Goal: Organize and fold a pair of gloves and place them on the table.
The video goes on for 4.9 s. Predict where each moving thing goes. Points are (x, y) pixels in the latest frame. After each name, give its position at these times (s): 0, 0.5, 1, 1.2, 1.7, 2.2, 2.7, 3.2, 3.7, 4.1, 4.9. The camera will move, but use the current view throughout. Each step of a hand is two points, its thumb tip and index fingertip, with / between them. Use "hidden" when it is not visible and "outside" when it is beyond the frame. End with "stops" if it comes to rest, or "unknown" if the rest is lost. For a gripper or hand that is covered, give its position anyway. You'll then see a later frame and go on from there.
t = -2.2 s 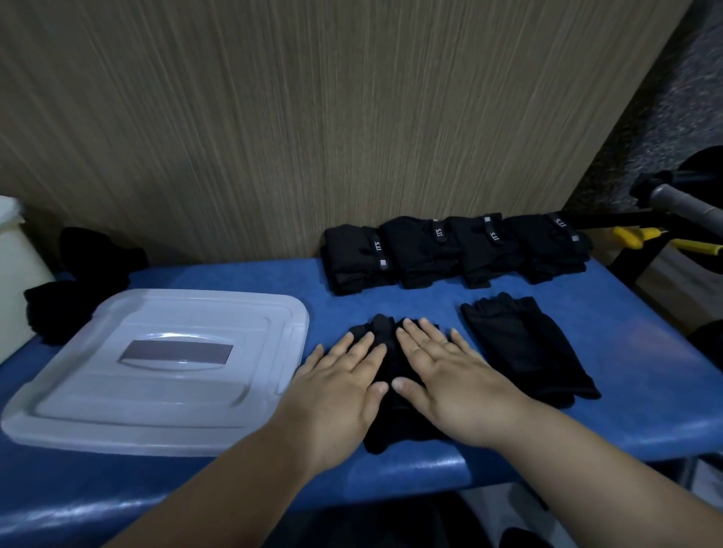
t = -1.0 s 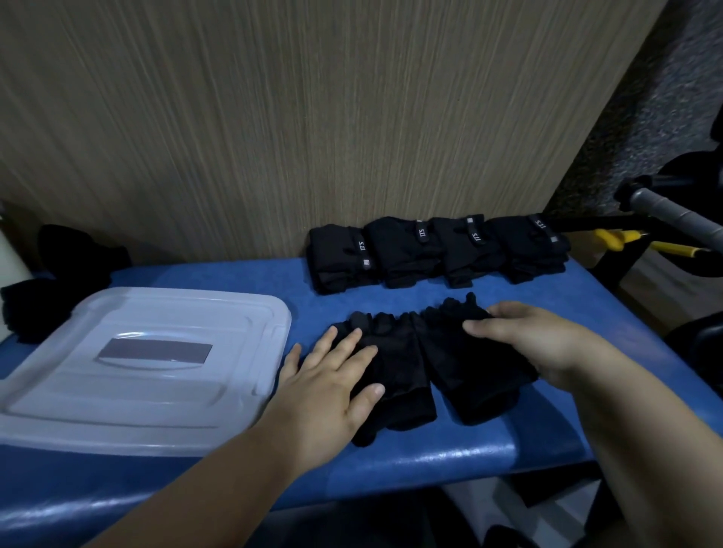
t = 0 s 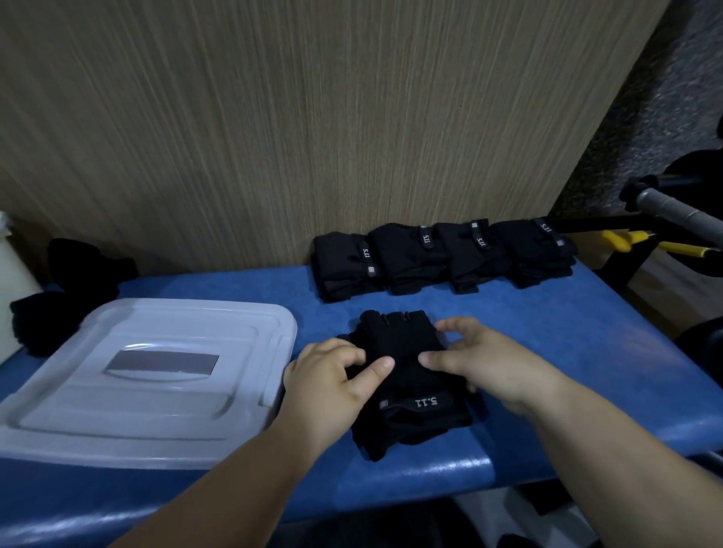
black fingerless glove: (390, 435) (386, 433) (387, 432) (386, 433) (389, 439) (389, 439) (389, 439) (390, 413) (391, 337) (385, 377) (377, 380)
black fingerless glove: (407, 375) (403, 366) (390, 379) (389, 379) (387, 385) (387, 385) (387, 385) (388, 370) (388, 352) (384, 368) (377, 375)
left hand: (389, 356)/(376, 366) (371, 349)/(380, 354) (358, 368)/(344, 327) (360, 366)/(350, 331) (360, 360)/(371, 321) (379, 385)/(376, 332) (352, 388)/(377, 348) (358, 425)/(385, 385) (353, 347)/(351, 371) (349, 345)/(346, 339) (385, 396)/(366, 331)
right hand: (416, 358)/(425, 328) (415, 336)/(425, 308) (398, 346)/(398, 317) (400, 351)/(399, 314) (389, 374)/(375, 330) (391, 381)/(377, 331) (427, 361)/(412, 322) (439, 414)/(403, 377) (412, 371)/(412, 359) (404, 354)/(405, 321) (384, 374)/(374, 325)

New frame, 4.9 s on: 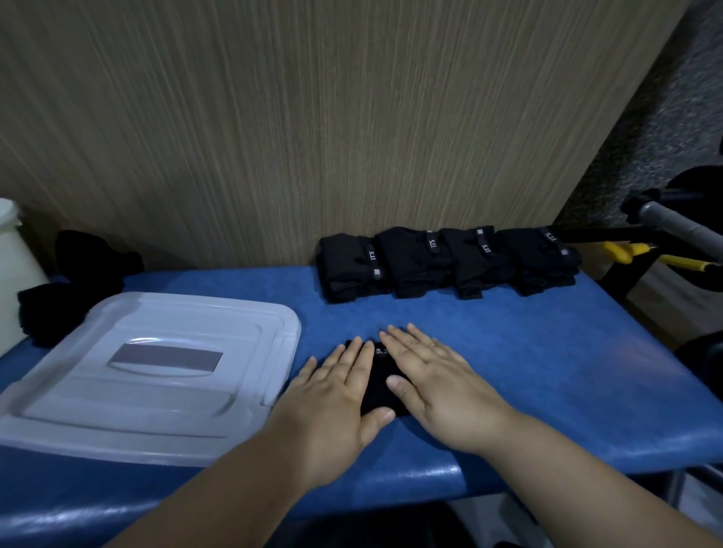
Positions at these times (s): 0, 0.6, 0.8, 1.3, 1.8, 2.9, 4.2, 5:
black fingerless glove: (382, 382) (379, 373) (374, 373) (366, 355) (381, 342) (355, 243) (338, 253) (350, 248)
black fingerless glove: (382, 376) (380, 368) (375, 369) (368, 350) (383, 337) (357, 238) (337, 246) (350, 240)
left hand: (389, 398)/(371, 332) (353, 368)/(338, 304) (347, 348)/(324, 347) (363, 360)/(339, 338) (381, 345)/(379, 331) (333, 231)/(324, 240) (279, 268)/(270, 252) (58, 316)/(25, 293)
right hand: (388, 375)/(380, 327) (394, 357)/(398, 329) (386, 370)/(396, 348) (373, 367)/(388, 353) (392, 344)/(396, 320) (362, 228)/(390, 201) (340, 228)/(339, 205) (72, 264)/(115, 232)

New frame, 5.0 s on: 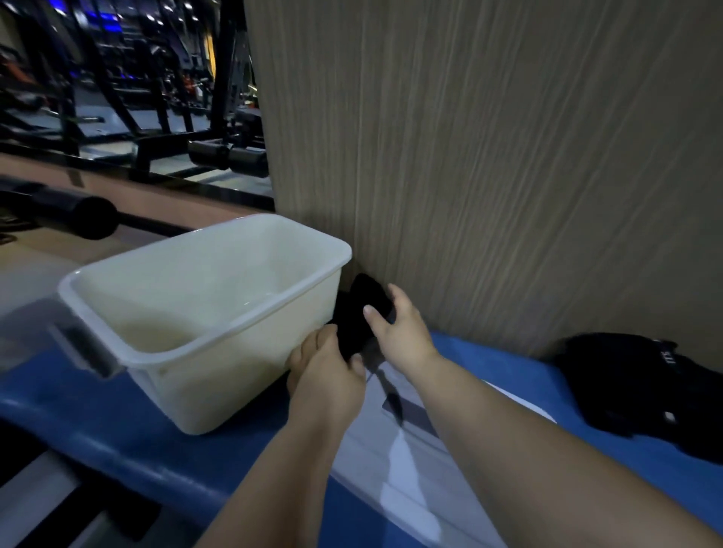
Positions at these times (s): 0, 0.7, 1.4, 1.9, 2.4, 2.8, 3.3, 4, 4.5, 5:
black fingerless glove: (367, 305) (484, 409) outside outside outside outside outside outside outside outside
left hand: (351, 349)/(328, 319) (442, 390)/(427, 363) outside outside outside outside outside outside outside outside
right hand: (366, 305)/(391, 282) (495, 423)/(481, 393) outside outside outside outside outside outside outside outside

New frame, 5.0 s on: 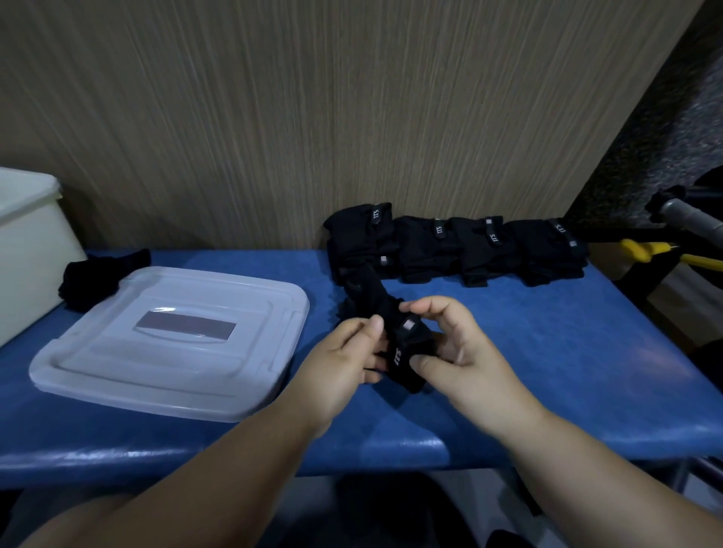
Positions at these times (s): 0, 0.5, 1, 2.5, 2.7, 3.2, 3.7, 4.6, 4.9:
black fingerless glove: (390, 330) (393, 353) (406, 348) (474, 345) (511, 340) (509, 335) (547, 331) hidden hidden
left hand: (379, 317)/(393, 332) (369, 320)/(382, 313) (373, 329)/(376, 309) (465, 371)/(464, 325) (507, 362)/(500, 320) (519, 360)/(507, 321) (415, 328)/(411, 306) (96, 307)/(75, 298) (90, 301)/(74, 274)
right hand: (412, 361)/(404, 315) (420, 327)/(436, 310) (419, 333)/(422, 322) (485, 325)/(497, 319) (527, 323)/(544, 313) (520, 336)/(523, 305) (465, 312)/(459, 307) (119, 287)/(119, 264) (84, 271)/(102, 250)

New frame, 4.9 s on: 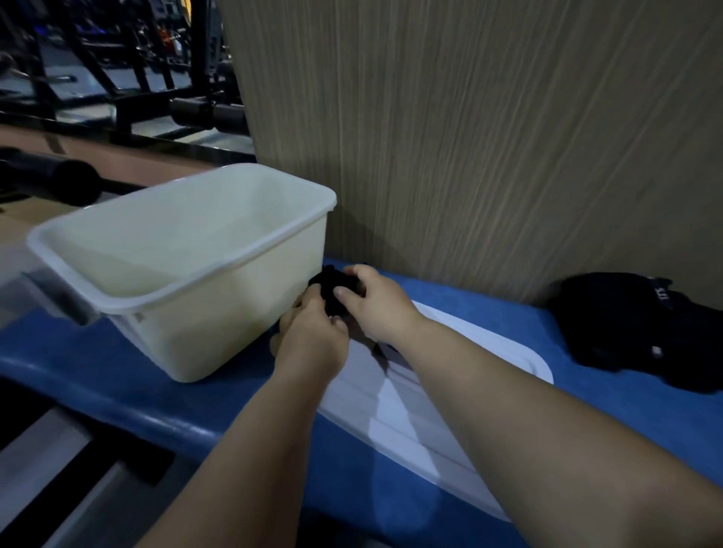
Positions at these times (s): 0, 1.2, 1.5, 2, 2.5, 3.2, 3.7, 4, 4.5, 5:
black fingerless glove: (333, 289) (685, 485) (721, 498) outside outside outside outside outside outside outside
left hand: (333, 314)/(319, 282) (671, 502)/(671, 474) (695, 507)/(710, 478) (710, 497)/(696, 493) (715, 492)/(694, 482) (670, 464)/(684, 455) (681, 488)/(722, 468) outside outside/(697, 487) (663, 444)/(688, 442)
right hand: (336, 284)/(344, 264) (717, 508)/(708, 483) outside outside outside outside outside outside outside outside

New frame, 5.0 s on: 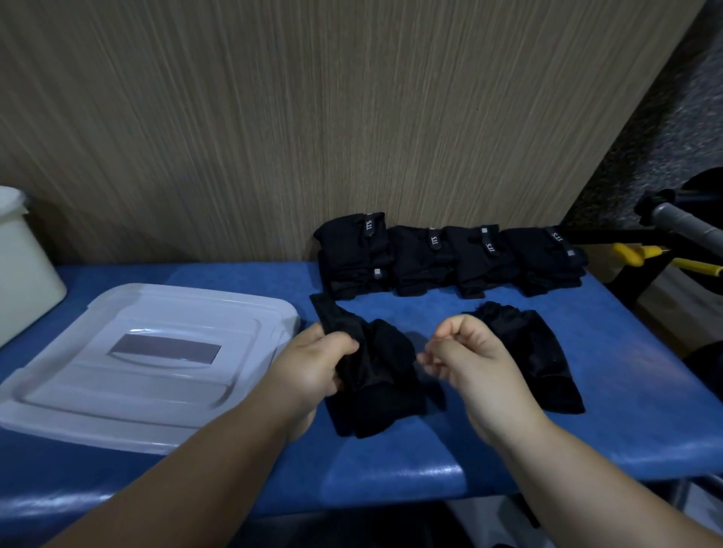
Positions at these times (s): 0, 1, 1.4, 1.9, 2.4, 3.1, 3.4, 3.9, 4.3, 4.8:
black fingerless glove: (531, 355) (531, 355) (531, 355) (531, 355) (516, 360) (413, 371) (412, 372) (398, 372) (398, 372) (393, 378)
black fingerless glove: (373, 371) (396, 374) (390, 422) stops
left hand: (352, 344)/(366, 336) (357, 329)/(340, 302) (385, 384)/(398, 332) (380, 387)/(381, 336) (397, 390)/(420, 347) (376, 364)/(374, 385) (390, 343)/(367, 381) (367, 356)/(336, 299) (371, 346)/(368, 302) (387, 382)/(380, 332)
right hand: (430, 344)/(432, 341) (415, 344)/(417, 332) (395, 377)/(398, 329) (422, 345)/(427, 300) (508, 356)/(539, 354) (449, 343)/(451, 338) (418, 350)/(433, 334) (419, 347)/(427, 325) (419, 347)/(416, 313) (399, 368)/(397, 323)

